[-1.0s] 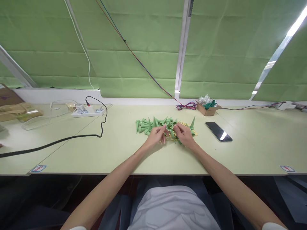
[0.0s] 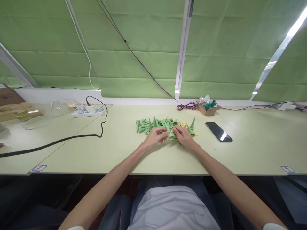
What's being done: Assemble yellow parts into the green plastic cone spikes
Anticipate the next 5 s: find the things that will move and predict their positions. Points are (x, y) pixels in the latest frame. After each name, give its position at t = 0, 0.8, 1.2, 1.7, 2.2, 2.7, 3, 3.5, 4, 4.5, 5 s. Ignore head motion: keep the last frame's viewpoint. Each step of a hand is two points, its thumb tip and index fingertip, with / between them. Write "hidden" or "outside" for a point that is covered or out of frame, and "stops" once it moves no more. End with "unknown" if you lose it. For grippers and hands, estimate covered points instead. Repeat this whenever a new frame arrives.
left hand: (170, 133)/(166, 137) (170, 127)/(168, 129) (167, 124)/(167, 137) (168, 125)/(169, 140) (168, 128)/(171, 138) (173, 135)/(169, 139) (173, 138)/(169, 140) (171, 133)/(167, 132) (170, 128)/(170, 136) (169, 131)/(166, 137) (172, 135)/(167, 139)

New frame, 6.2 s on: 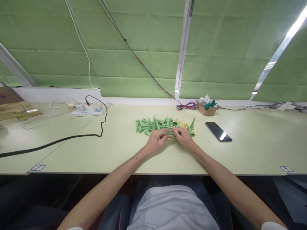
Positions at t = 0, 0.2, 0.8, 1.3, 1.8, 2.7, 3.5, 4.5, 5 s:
green plastic cone spike: (170, 132) (170, 132) (168, 131) (168, 132) (167, 131) (167, 131) (166, 134) (166, 144) (166, 144)
left hand: (171, 135)/(165, 140) (171, 133)/(167, 139) (170, 128)/(168, 135) (169, 130)/(168, 137) (169, 131)/(169, 139) (170, 131)/(169, 139) (168, 128)/(165, 134) (167, 138)/(169, 139) (165, 132)/(167, 133)
right hand: (173, 128)/(180, 135) (173, 129)/(179, 136) (169, 132)/(176, 137) (169, 136)/(175, 140) (168, 138)/(172, 141) (167, 138)/(173, 142) (174, 127)/(177, 134) (174, 129)/(175, 130) (175, 133)/(173, 133)

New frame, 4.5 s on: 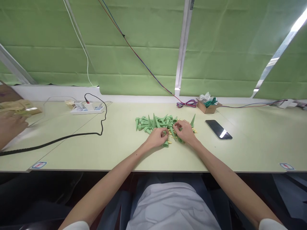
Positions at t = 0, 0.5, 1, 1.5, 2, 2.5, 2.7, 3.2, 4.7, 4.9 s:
small yellow part: hidden hidden hidden hidden (174, 127) (168, 127) (168, 128) (168, 128) hidden hidden
left hand: (167, 136)/(169, 137) (165, 130)/(166, 130) (165, 130)/(167, 131) (166, 131)/(168, 131) (167, 130)/(168, 129) (168, 130)/(169, 130) (167, 129)/(168, 134) (168, 129)/(169, 131) (171, 134)/(170, 136) (172, 137)/(167, 141)

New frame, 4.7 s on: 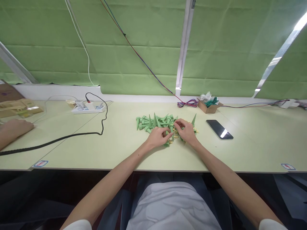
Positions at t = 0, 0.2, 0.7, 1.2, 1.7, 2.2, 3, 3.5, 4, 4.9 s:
green plastic cone spike: (167, 143) (167, 141) (167, 139) (167, 136) (166, 132) stops
left hand: (172, 133)/(170, 136) (173, 136)/(168, 140) (174, 138)/(170, 141) (171, 133)/(172, 133) (166, 127)/(169, 126) (165, 126)/(168, 126) (166, 126)/(169, 126) (167, 126)/(169, 127) stops
right hand: (175, 123)/(174, 125) (175, 123)/(174, 125) (175, 124)/(174, 125) (175, 123)/(173, 124) (174, 124)/(173, 126) (173, 126)/(173, 129) (170, 128)/(169, 129) stops

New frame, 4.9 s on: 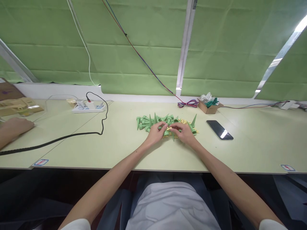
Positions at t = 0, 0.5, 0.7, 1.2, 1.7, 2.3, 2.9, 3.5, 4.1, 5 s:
right hand: (170, 129)/(168, 128) (171, 129)/(169, 129) (170, 129)/(169, 129) (170, 128)/(174, 135) (170, 126)/(174, 135) (170, 130)/(169, 130) (169, 128)/(177, 135) (170, 129)/(169, 130) (170, 127)/(175, 135) (170, 129)/(170, 132)

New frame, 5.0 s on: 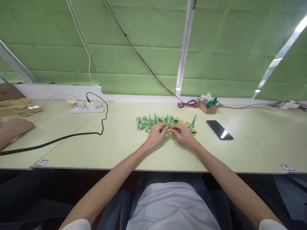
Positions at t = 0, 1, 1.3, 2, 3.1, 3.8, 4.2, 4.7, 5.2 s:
right hand: (170, 129)/(170, 132) (171, 127)/(177, 135) (172, 125)/(175, 133) (169, 130)/(172, 134) (169, 130)/(169, 131) (170, 128)/(176, 135) (169, 131)/(169, 131) (170, 130)/(171, 133) (170, 130)/(176, 135)

